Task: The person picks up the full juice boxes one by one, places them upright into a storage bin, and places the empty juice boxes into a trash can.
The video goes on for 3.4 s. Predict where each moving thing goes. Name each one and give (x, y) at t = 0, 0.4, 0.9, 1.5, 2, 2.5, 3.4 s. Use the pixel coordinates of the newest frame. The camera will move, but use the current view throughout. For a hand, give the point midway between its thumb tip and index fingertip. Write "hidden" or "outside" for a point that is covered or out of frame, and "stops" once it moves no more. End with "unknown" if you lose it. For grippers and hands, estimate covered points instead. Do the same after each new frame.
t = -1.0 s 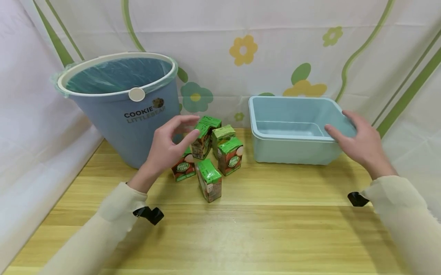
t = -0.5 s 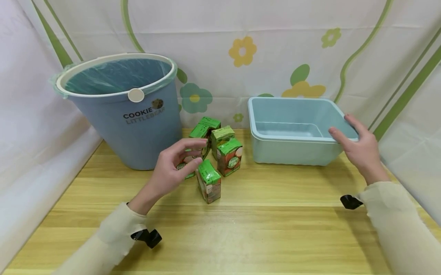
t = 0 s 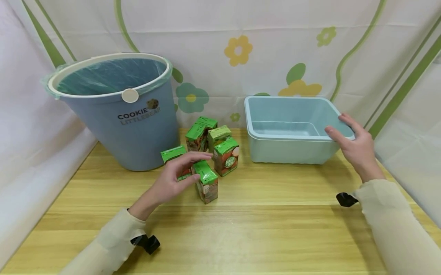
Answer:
green and red juice box: (206, 183) (207, 184) (213, 179) (213, 179) (212, 174) (218, 159) (237, 122)
left hand: (205, 168) (207, 173) (215, 171) (210, 173) (208, 167) (209, 148) (226, 106)

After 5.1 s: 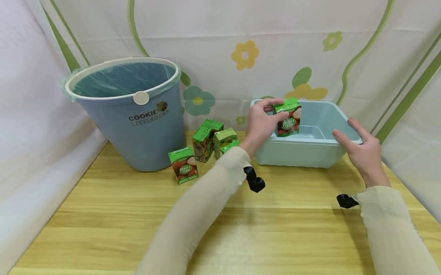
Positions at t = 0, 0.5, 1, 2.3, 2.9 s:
green and red juice box: (287, 118) (289, 122) (293, 129) (288, 134) (288, 134)
left hand: (288, 106) (292, 111) (293, 123) (294, 112) (279, 113)

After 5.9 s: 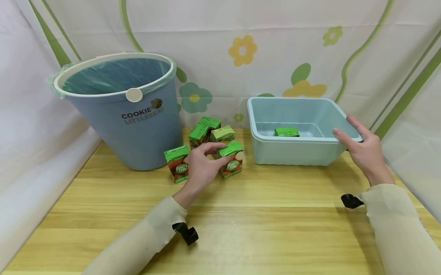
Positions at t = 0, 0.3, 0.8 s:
green and red juice box: (231, 159) (231, 155) (229, 130)
left hand: (229, 151) (226, 146) (219, 123)

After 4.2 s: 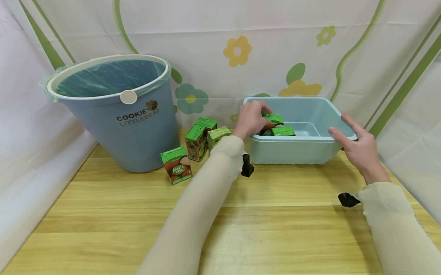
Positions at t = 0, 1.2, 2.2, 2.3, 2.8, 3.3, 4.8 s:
green and red juice box: (272, 125) (264, 127) stops
left hand: (273, 116) (271, 107) (232, 102) (228, 104) (223, 118) (225, 127) (224, 134)

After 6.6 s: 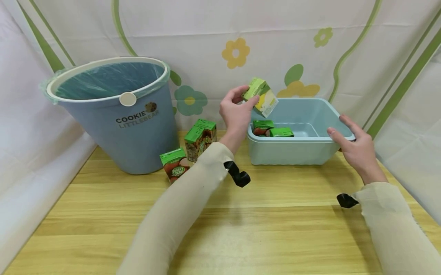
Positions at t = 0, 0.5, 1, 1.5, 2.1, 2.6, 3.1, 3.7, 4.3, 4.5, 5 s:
yellow-green juice box: (261, 97) (276, 102) (283, 107) (286, 117) (286, 125) (281, 124) stops
left hand: (254, 89) (273, 93) (284, 99) (288, 112) (285, 119) (290, 116) (293, 102) (264, 103) (197, 97) (159, 100) (103, 100)

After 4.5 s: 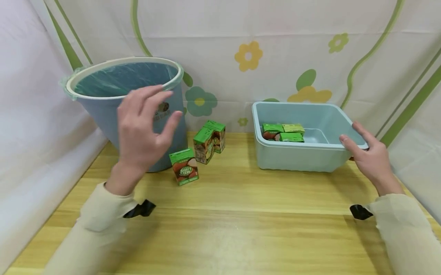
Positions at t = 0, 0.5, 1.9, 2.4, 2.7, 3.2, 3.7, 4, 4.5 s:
green and red juice box: (184, 167) (184, 167) (184, 167) (184, 167) (184, 167) (184, 167) (184, 168) (188, 165) (202, 147)
left hand: (173, 101) (119, 98) (107, 90) stops
right hand: (352, 130) (352, 130) (301, 109) (234, 130) (207, 140) (186, 152) (184, 157) (191, 155) (211, 136)

